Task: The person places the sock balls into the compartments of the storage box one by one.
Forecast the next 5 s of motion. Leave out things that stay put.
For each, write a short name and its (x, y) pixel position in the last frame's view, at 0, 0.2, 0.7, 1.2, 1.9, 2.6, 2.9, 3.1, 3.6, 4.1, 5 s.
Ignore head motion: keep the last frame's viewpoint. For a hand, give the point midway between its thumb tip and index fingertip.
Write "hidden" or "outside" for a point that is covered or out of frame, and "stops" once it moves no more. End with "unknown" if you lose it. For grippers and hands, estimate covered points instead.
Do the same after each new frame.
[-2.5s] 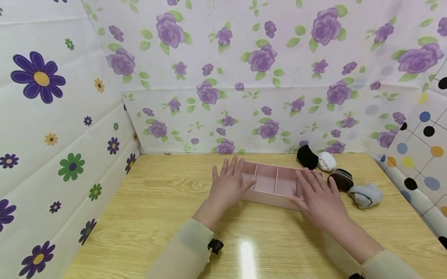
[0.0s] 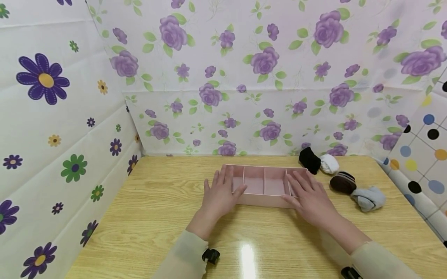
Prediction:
pink storage box: (265, 186) (262, 186) (255, 185) (251, 184) stops
right hand: (282, 184) (278, 183) (272, 182) (266, 182) (266, 182) (282, 178) (297, 178) (307, 178) (332, 179) (353, 181) (366, 191)

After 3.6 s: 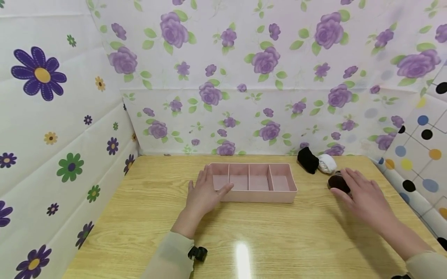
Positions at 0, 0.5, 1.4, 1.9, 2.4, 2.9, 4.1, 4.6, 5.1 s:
gray sock ball: (367, 197) (367, 197) (366, 197) (365, 196) (364, 195) (365, 196) (348, 177) (325, 167) (307, 164)
right hand: (331, 178) (352, 180) (363, 190) (359, 191) (357, 192) (362, 190) (345, 174) (321, 164) (303, 161)

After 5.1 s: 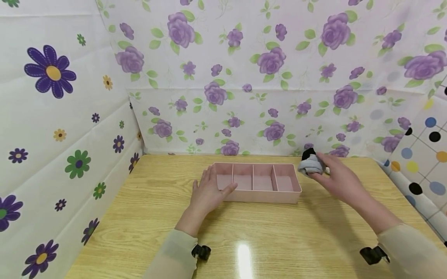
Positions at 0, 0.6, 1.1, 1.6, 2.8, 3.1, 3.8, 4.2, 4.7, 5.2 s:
gray sock ball: (312, 165) (295, 170) (287, 175) (287, 180) stops
right hand: (307, 162) (292, 166) (284, 170) (281, 173) (316, 166) (326, 167) (338, 171) (338, 173) stops

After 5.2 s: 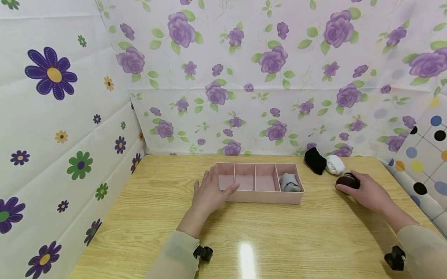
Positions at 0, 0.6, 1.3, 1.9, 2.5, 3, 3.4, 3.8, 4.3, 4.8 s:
brown striped sock ball: (348, 184) (352, 183) (345, 176) (322, 173) (298, 172) (285, 173) (278, 173) (271, 176) (268, 179) (266, 183)
right hand: (339, 176) (342, 176) (334, 171) (311, 168) (290, 167) (277, 167) (270, 168) (263, 170) (259, 174) (259, 176)

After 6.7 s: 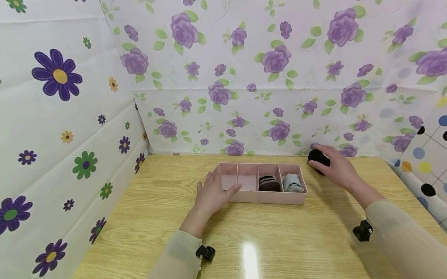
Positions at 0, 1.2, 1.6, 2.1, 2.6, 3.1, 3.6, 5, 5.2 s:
black sock ball: (318, 160) (318, 161) (318, 164) (317, 165) (314, 167) (312, 162) (310, 158) (278, 164) (272, 165)
right hand: (307, 154) (310, 161) (311, 164) (310, 162) (307, 163) (306, 159) (304, 155) (272, 161) (266, 162)

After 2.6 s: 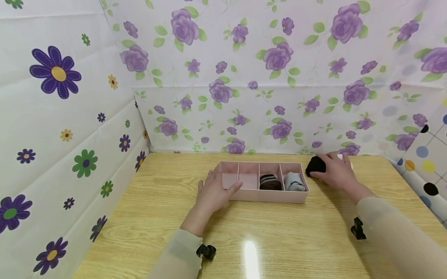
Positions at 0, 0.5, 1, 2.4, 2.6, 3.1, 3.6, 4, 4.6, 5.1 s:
black sock ball: (316, 166) (314, 161) (312, 157) (279, 162) (273, 164) (261, 168) (253, 171) (250, 174) (249, 178) (249, 178)
right hand: (309, 162) (307, 157) (305, 154) (273, 159) (267, 161) (255, 165) (247, 167) (245, 168) (258, 165) (278, 162)

